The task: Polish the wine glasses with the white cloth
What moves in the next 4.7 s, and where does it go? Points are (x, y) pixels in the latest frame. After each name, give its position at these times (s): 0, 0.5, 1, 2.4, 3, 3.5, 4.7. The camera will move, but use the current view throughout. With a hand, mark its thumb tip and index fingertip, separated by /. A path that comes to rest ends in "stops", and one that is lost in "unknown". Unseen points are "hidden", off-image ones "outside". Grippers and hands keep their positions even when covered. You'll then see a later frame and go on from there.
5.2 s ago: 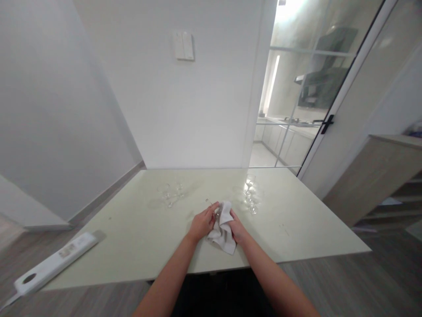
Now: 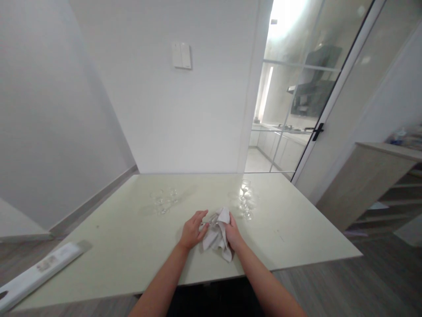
white cloth: (220, 234) (220, 235) (216, 234) (213, 242) (216, 245) stops
clear wine glass: (214, 221) (213, 221) (211, 221) (211, 225) (215, 230) stops
left hand: (207, 224)/(208, 214) (206, 224)/(204, 214) (202, 217)/(202, 215) (197, 214)/(200, 215) (202, 220)/(204, 223) (202, 221)/(203, 223) (200, 218)/(201, 221)
right hand: (220, 222)/(221, 210) (225, 219)/(222, 211) (217, 227)/(220, 211) (213, 230)/(211, 219) (215, 233)/(214, 227) (215, 233)/(215, 228) (214, 229)/(211, 228)

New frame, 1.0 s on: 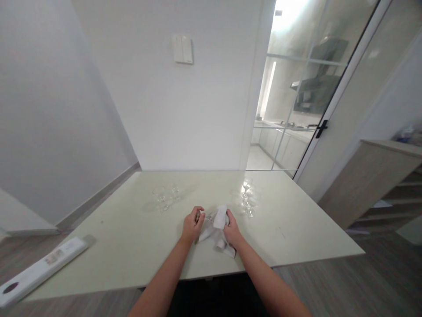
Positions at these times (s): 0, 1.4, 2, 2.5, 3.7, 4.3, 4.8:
white cloth: (218, 231) (214, 238) stops
clear wine glass: (212, 217) (212, 222) (216, 227) stops
right hand: (218, 224)/(221, 208) (215, 226)/(213, 216) (216, 229)/(216, 223) (216, 229)/(217, 225) (215, 225)/(212, 225) stops

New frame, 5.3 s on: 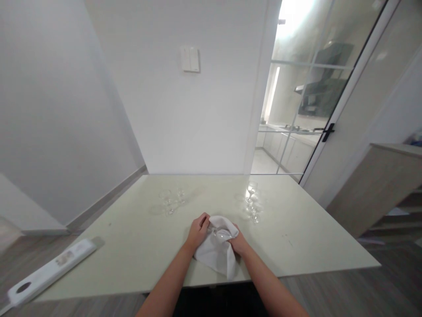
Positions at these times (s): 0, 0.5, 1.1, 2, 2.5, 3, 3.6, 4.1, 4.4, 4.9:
white cloth: (218, 247) (218, 247) (220, 242) (225, 255) (223, 244) (222, 235) (224, 255) (224, 241) stops
clear wine glass: (220, 233) (219, 233) (220, 229) (226, 222) (226, 223) (218, 223) (230, 223) (219, 193) (236, 191) (243, 192)
left hand: (210, 219)/(210, 225) (209, 217)/(209, 224) (210, 216)/(209, 223) (226, 218)/(226, 212) (228, 222)/(227, 215) (213, 210)/(209, 201) (235, 235)/(229, 212) (227, 198)/(220, 191) (242, 193)/(236, 186) (245, 194)/(238, 186)
right hand: (220, 237)/(219, 226) (219, 239)/(218, 226) (225, 225)/(221, 223) (222, 235)/(217, 235) unknown

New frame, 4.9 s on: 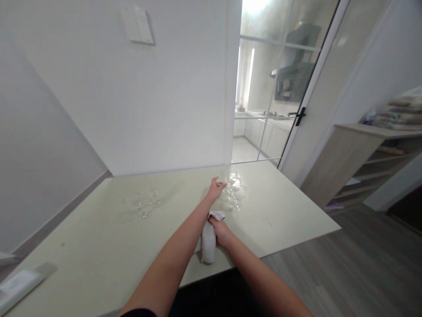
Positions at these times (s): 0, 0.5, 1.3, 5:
white cloth: (209, 238) (209, 237) (209, 231) (202, 227)
left hand: (226, 185)/(219, 178) (223, 186)/(221, 182) (213, 203)/(213, 200) (134, 173)/(116, 154)
right hand: (207, 218)/(205, 216) (206, 218)/(205, 216) (217, 208)/(206, 214) (217, 209)/(207, 214)

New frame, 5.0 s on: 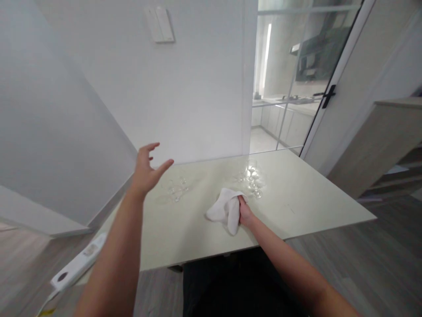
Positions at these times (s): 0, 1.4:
white cloth: (225, 210) (236, 210)
clear wine glass: (175, 192) (225, 205)
left hand: (169, 160)/(154, 145) (228, 211)/(226, 200)

